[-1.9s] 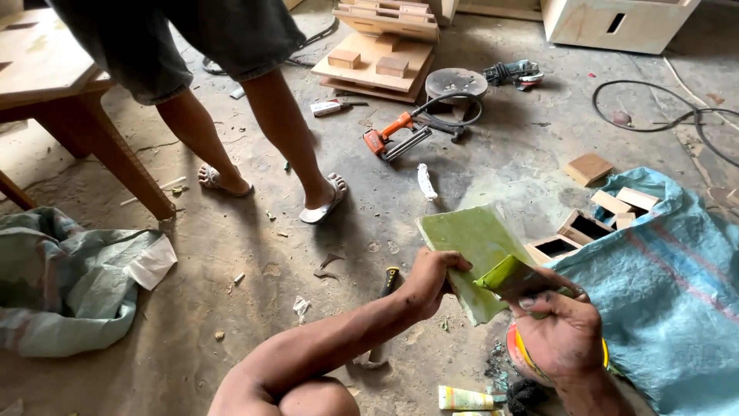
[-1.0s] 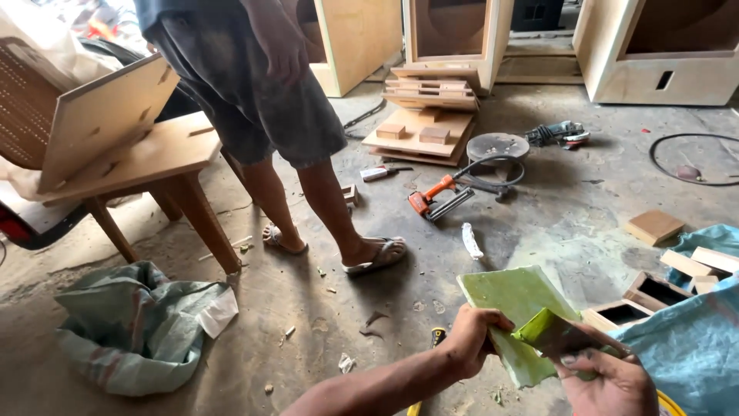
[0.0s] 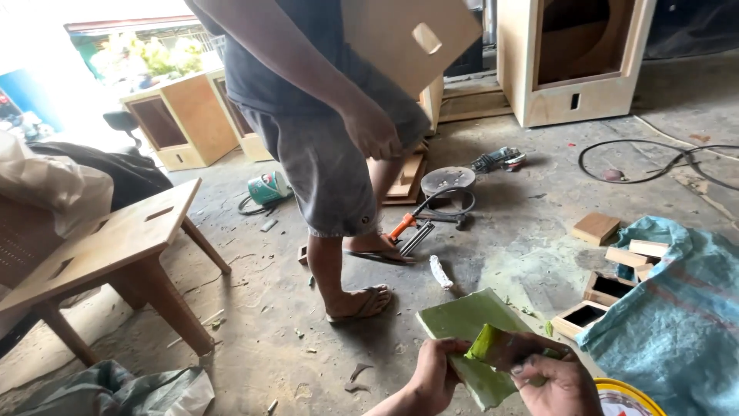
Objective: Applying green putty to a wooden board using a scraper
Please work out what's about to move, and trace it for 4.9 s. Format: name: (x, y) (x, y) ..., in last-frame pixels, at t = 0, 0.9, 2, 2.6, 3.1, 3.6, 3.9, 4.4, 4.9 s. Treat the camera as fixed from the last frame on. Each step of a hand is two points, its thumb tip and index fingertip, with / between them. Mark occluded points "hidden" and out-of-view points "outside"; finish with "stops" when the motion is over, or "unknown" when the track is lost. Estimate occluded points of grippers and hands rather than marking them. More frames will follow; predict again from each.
green-stained square mixing board: (476, 335) (471, 341) (475, 342) (478, 343) (482, 342) (478, 346) (481, 339) (491, 337) (488, 341)
putty scraper: (506, 349) (500, 354) (499, 358) (496, 359) (496, 361) (546, 347) (591, 323) (600, 359) (545, 373)
left hand: (459, 345)/(466, 342) (452, 353)/(460, 354) (463, 354)/(468, 353) (465, 355)/(472, 353) (464, 356)/(468, 352) (469, 353)/(459, 349) (462, 349)/(466, 353) (466, 356)/(466, 347) (466, 361)/(461, 354)
right hand: (529, 370)/(513, 342) (511, 374)/(501, 345) (520, 382)/(507, 343) (518, 384)/(501, 345) (522, 385)/(510, 343) (571, 375)/(564, 335) (617, 355)/(605, 313) (621, 391)/(606, 360) (549, 392)/(525, 375)

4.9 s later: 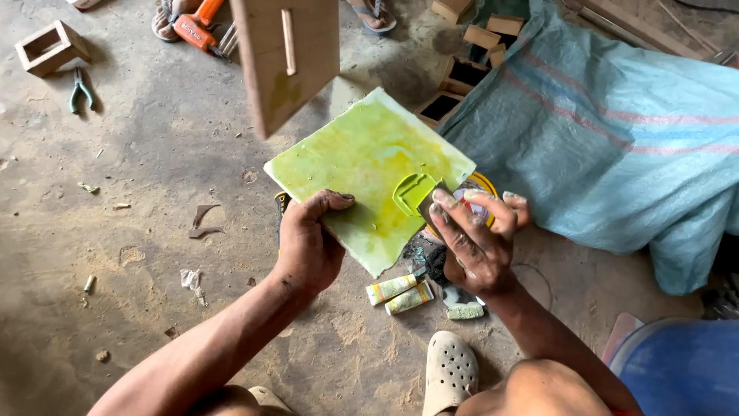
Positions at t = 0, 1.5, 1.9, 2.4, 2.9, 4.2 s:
green-stained square mixing board: (369, 176) (412, 166) (368, 153) (373, 159) (368, 153) (361, 173)
putty scraper: (439, 206) (431, 186) (415, 205) (415, 202) (406, 232) (449, 190)
left hand: (344, 205)/(336, 196) (387, 252)/(387, 184) (366, 231)/(374, 208) (371, 227)/(376, 228) (369, 219)/(366, 166) (365, 211)/(366, 204)
right hand: (442, 224)/(418, 213) (430, 198)/(427, 207) (421, 209)/(401, 210) (426, 210)/(416, 210) (402, 243)/(389, 236) (461, 204)/(433, 187)

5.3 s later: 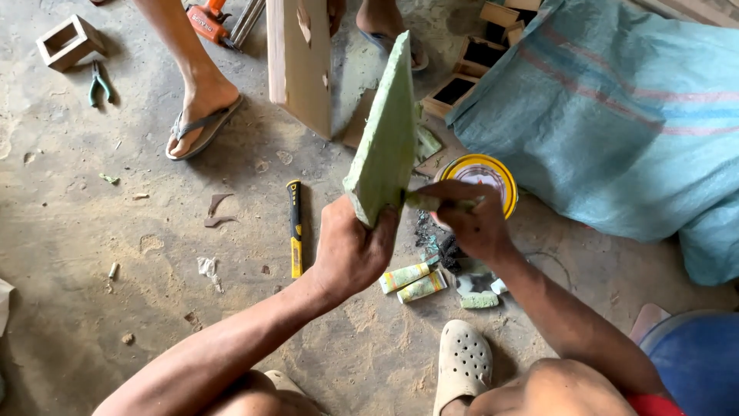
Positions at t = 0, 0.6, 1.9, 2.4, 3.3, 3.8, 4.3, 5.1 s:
green-stained square mixing board: (386, 136) (384, 174) hidden hidden hidden hidden outside outside
putty scraper: (436, 202) (463, 191) hidden hidden outside outside outside outside
left hand: (390, 208)/(393, 212) (370, 184)/(363, 183) unknown
right hand: (448, 212)/(421, 199) (470, 199)/(452, 179) unknown

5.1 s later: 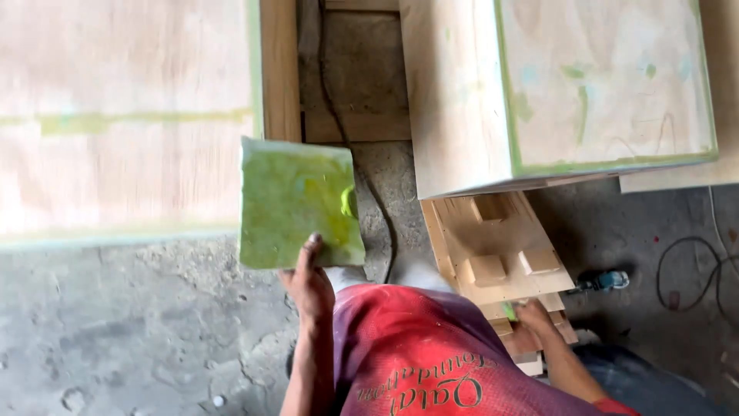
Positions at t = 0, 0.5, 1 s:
green-stained square mixing board: (300, 206) (338, 160) (485, 209)
putty scraper: (512, 310) (484, 308) (455, 260)
left hand: (318, 247)/(314, 250) (353, 220)/(349, 219) (442, 290)/(455, 280)
right hand: (513, 311)/(519, 316) (485, 313)/(485, 319) (458, 270)/(451, 266)

